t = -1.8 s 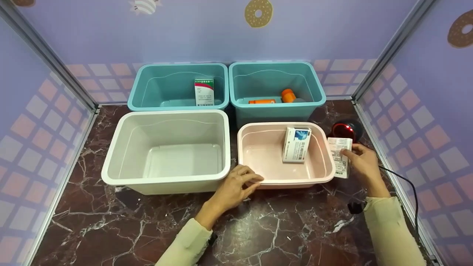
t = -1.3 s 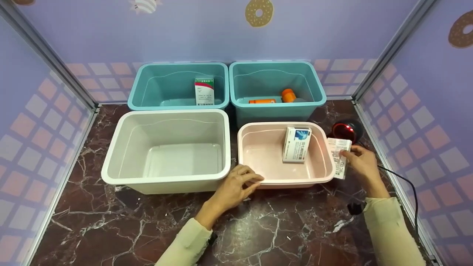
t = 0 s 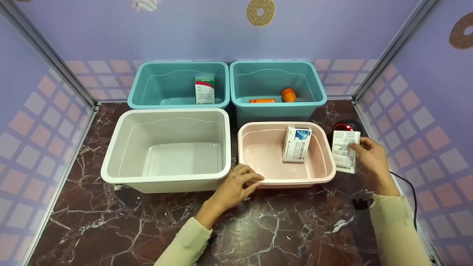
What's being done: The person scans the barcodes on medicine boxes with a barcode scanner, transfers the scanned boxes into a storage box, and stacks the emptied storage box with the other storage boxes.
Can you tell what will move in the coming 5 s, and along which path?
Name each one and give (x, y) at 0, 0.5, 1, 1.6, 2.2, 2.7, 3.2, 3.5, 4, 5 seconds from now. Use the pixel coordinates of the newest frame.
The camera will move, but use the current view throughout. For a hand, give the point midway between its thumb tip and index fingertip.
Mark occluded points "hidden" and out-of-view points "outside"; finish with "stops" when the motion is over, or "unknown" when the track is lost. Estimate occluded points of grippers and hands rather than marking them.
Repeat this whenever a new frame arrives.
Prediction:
white medicine box with black text: (345, 151) (348, 142) (345, 134) (324, 131) (299, 125) (291, 119) (278, 112) (270, 108) (259, 97) (240, 85)
right hand: (349, 139) (351, 129) (347, 122) (326, 118) (304, 114) (294, 109) (282, 103) (275, 100) (264, 92) (245, 81)

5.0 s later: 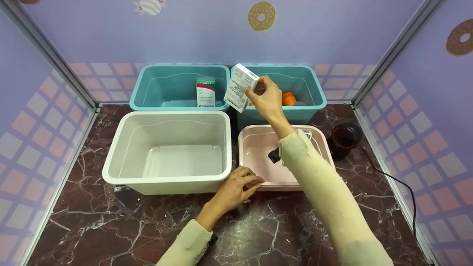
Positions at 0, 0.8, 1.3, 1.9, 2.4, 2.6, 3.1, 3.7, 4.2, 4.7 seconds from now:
white medicine box with black text: (241, 88) (226, 84) (218, 87) (214, 96) hidden hidden hidden hidden hidden hidden
right hand: (246, 84) (230, 82) (223, 87) (220, 93) (224, 94) (230, 96) (248, 102) (265, 113) (281, 121) (290, 126)

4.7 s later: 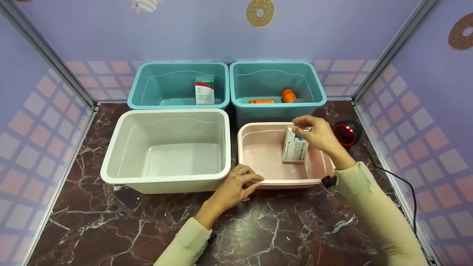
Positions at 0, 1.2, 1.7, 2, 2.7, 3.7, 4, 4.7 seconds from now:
right hand: (290, 123) (297, 130) (299, 131) (299, 132) (302, 135) (301, 145) (300, 144) (305, 141)

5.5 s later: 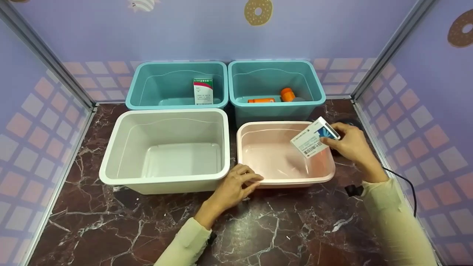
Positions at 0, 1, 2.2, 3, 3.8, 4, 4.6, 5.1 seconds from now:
white medicine box with blue picture: (315, 137) (347, 129) (350, 148) (347, 151) (357, 141) (359, 136) (342, 131) (317, 124)
right hand: (319, 133) (353, 125) (357, 144) (354, 149) (366, 138) (368, 134) (351, 129) (326, 121)

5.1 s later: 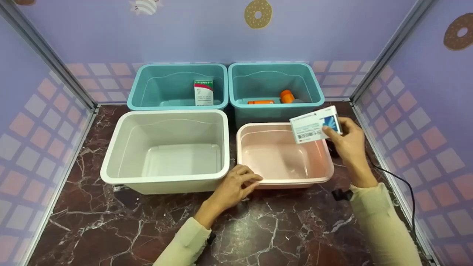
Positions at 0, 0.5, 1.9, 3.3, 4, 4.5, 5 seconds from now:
white medicine box with blue picture: (316, 125) (298, 117) (256, 93) (232, 87) (224, 89) (221, 89) (219, 101)
right hand: (324, 122) (307, 113) (264, 89) (238, 85) (229, 88) (224, 89) (224, 93)

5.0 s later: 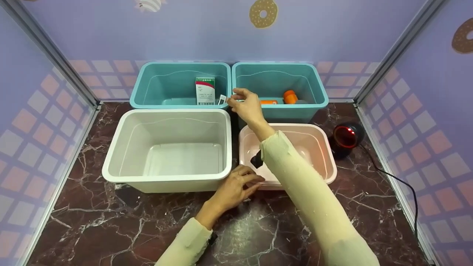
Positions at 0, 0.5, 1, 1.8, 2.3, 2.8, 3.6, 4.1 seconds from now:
right hand: (227, 92) (238, 97) (252, 102) (273, 106) (289, 112) (304, 117) (323, 126) (323, 132)

